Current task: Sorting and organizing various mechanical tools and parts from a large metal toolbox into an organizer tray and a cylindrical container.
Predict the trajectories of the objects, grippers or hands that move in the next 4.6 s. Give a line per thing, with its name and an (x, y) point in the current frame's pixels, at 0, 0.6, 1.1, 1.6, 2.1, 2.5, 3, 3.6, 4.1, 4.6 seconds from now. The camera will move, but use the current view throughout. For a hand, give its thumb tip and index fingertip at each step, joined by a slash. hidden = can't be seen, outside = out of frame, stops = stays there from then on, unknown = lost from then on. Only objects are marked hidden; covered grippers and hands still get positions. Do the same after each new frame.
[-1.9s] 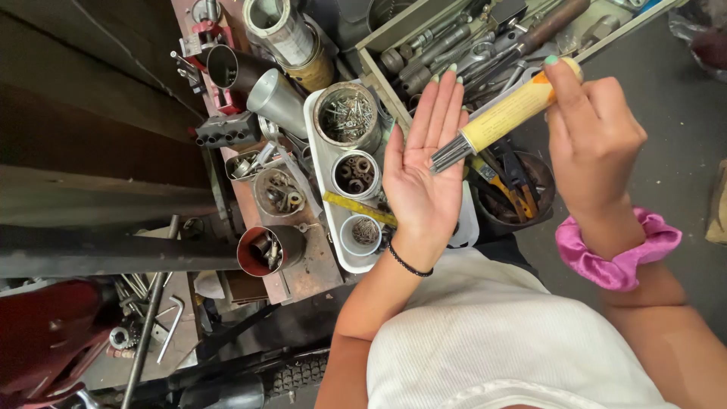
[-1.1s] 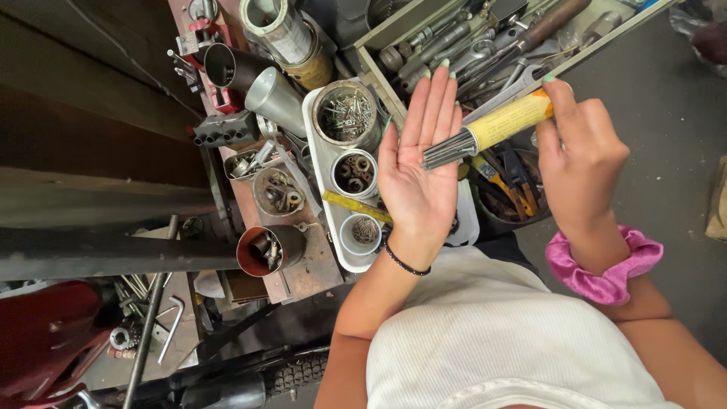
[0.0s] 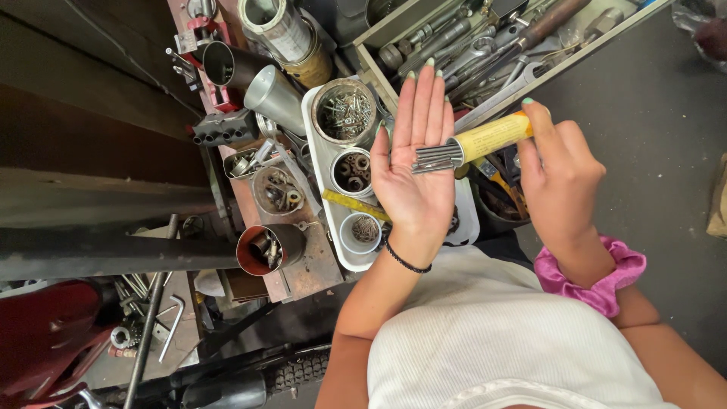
yellow cylindrical tube: (494, 135) (498, 135) (494, 141) (469, 161) (461, 161) (458, 171) (451, 175) (445, 157) (469, 182) (448, 169)
bundle of thin metal rods: (437, 158) (434, 159) (429, 160) (415, 167) hidden hidden hidden hidden hidden hidden
silver tube cap: hidden hidden hidden hidden hidden hidden hidden hidden (601, 153) (563, 165)
crumpled plastic wad: hidden hidden hidden hidden hidden hidden hidden (487, 207) (549, 155) (463, 161)
left hand: (382, 128)/(413, 82) (382, 130)/(409, 83) (382, 127)/(403, 87) (368, 133)/(394, 102) (384, 123)/(394, 97) (427, 124)/(427, 89) (483, 180)/(463, 109) (450, 175)/(434, 135) (475, 201)/(471, 163) (451, 184)/(447, 151)
right hand: (533, 134)/(527, 107) (536, 134)/(525, 109) (533, 144)/(521, 116) (500, 173)/(498, 143) (489, 171)/(487, 143) (461, 181)/(462, 152) (462, 204)/(464, 207) (474, 177)/(462, 155) (580, 135)/(610, 115) (491, 166)/(481, 173)

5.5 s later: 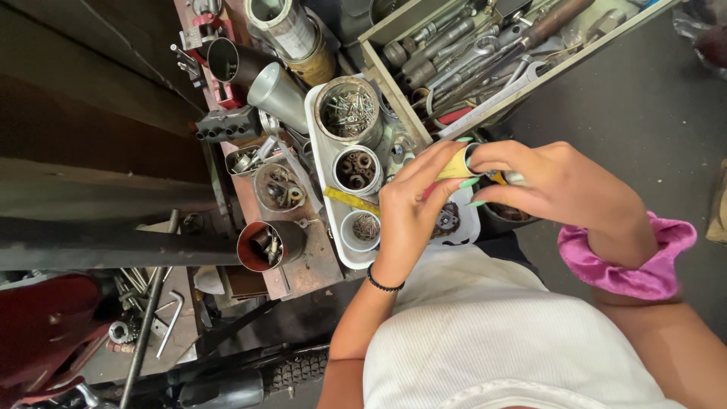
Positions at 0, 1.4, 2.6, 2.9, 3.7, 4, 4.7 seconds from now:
yellow cylindrical tube: (457, 164) hidden (486, 194) (487, 209) (477, 208) (478, 231) (481, 186)
silver tube cap: (515, 177) hidden (501, 179) (507, 184) (492, 194) (499, 225) (543, 143)
left hand: (462, 177)/(462, 147) (489, 216)/(492, 210) (500, 196)/(492, 169) (494, 204)/(504, 171) (483, 225)/(470, 205) (485, 256)/(501, 235) (497, 199)/(487, 165)
right hand: (480, 200)/(480, 165) (481, 203)/(462, 177) (531, 173)/(482, 123) (528, 194)/(489, 168) (506, 207)/(479, 179) (511, 239)/(482, 207) (553, 160)/(533, 123)

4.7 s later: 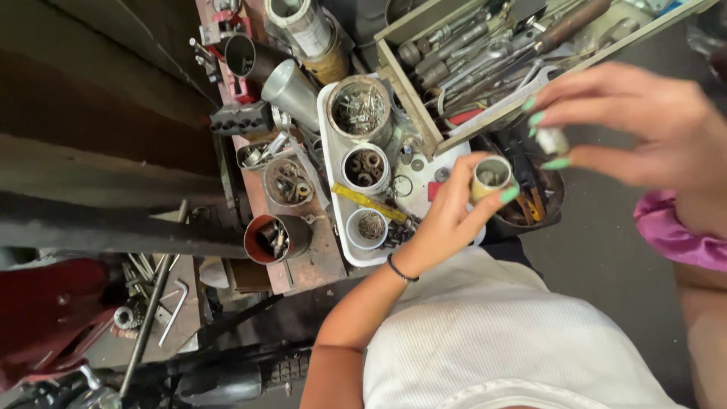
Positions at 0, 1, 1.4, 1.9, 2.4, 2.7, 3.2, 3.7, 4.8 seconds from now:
yellow cylindrical tube: (488, 183) (487, 191) (488, 189) (481, 179) (505, 185) (508, 192) (496, 191) (500, 180) (456, 185)
silver tube cap: (552, 140) hidden hidden (576, 185) (532, 160) (527, 179) (520, 172) (514, 166) (461, 153)
left hand: (504, 195)/(495, 163) (493, 193)/(482, 180) (496, 192)/(488, 178) (500, 187)/(478, 173) (517, 201)/(514, 160) (518, 204)/(516, 168) (511, 199)/(489, 191) (505, 198)/(500, 168) (457, 201)/(453, 144)
right hand: (561, 157)/(543, 120) (516, 205)/(508, 199) (508, 212)/(500, 196) (514, 180)/(516, 155) (550, 170)/(529, 143) (541, 186)/(524, 171) (529, 188)/(492, 167) (498, 200)/(507, 157) (434, 209)/(468, 145)

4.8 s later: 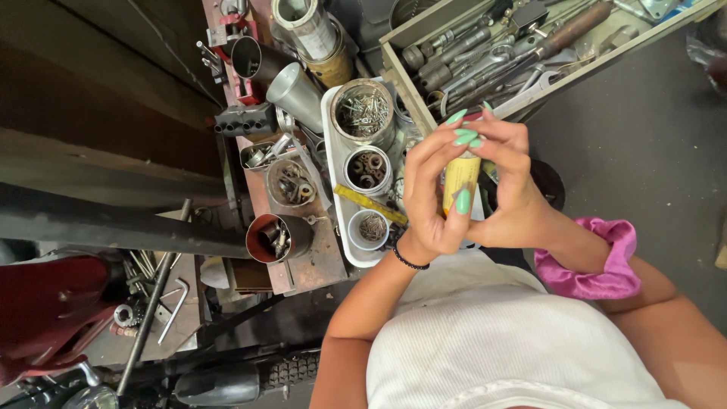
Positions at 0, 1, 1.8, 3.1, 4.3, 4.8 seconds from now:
yellow cylindrical tube: (460, 182) (410, 207) hidden hidden hidden hidden
silver tube cap: (466, 150) (414, 204) hidden hidden hidden hidden
left hand: (461, 196)/(458, 140) (418, 217)/(411, 195) (448, 214)/(436, 177) (428, 178)/(417, 156) (420, 153)/(413, 138) (422, 156)/(418, 140)
right hand: (438, 207)/(472, 142) (418, 214)/(411, 190) (435, 156)/(438, 151) outside outside outside

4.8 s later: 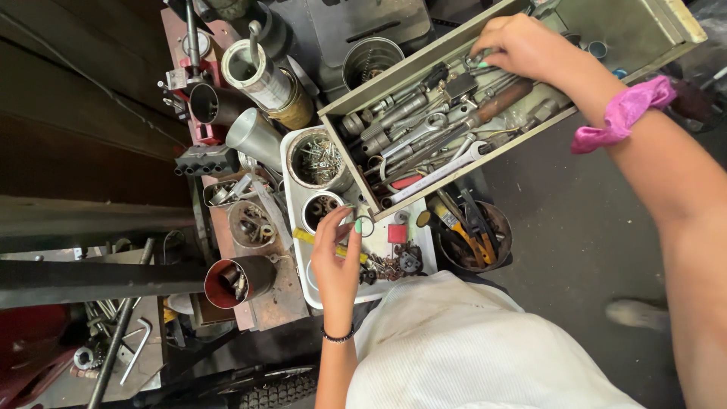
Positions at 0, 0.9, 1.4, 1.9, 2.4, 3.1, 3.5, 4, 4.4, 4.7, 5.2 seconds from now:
black rectangular block part: (460, 85) (460, 85) (460, 85) (460, 85) (458, 88) (520, 31) stops
short black-handled tool: (434, 76) (434, 76) (434, 76) (434, 76) (434, 76) (434, 76) (434, 76) (470, 70) hidden hidden hidden
metal part with ring end: (475, 59) (525, 36) (530, 19) hidden hidden hidden hidden hidden hidden hidden hidden
right hand: (487, 63)/(474, 54) (534, 41)/(537, 37) (546, 33)/(554, 28) (517, 39)/(526, 28) (478, 88)/(442, 86) (539, 38)/(510, 27) (486, 70)/(451, 64) (475, 81)/(470, 64) (571, 32)/(557, 3) (485, 70)/(468, 69) (455, 87)/(438, 85)

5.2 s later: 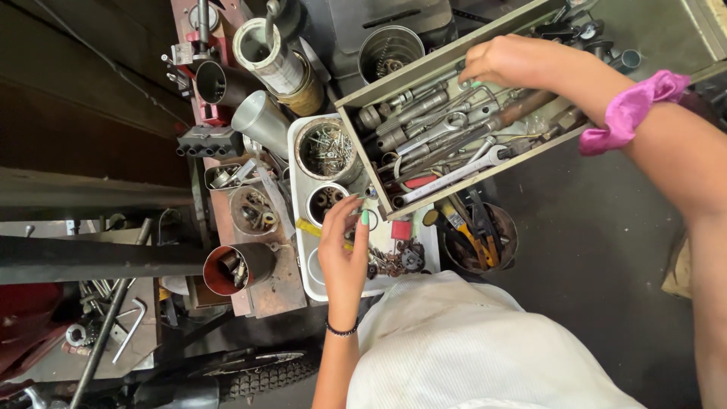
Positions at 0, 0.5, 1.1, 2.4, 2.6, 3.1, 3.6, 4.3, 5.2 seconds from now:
flat metal washer: hidden hidden hidden (422, 193) (427, 186) (371, 202) hidden hidden hidden
flat metal washer: hidden hidden hidden hidden (440, 160) (376, 198) hidden hidden hidden
long thin metal tool: hidden hidden hidden hidden hidden (472, 164) (465, 171) (507, 152) (440, 101)
left hand: (362, 219)/(364, 203) (363, 215)/(369, 199) (393, 187)/(414, 161) (409, 182)/(430, 160) (401, 174)/(433, 150) (351, 198)/(371, 170) (345, 174)/(360, 174) (358, 132)/(372, 136) (323, 196)/(329, 178)
right hand: (478, 83)/(460, 80) (491, 77)/(476, 79) (427, 198)/(415, 190) (480, 64)/(480, 66) (457, 159)/(455, 159) (472, 185)/(463, 175) (481, 177)/(481, 174) (533, 153)/(531, 147) (476, 86)/(465, 82)

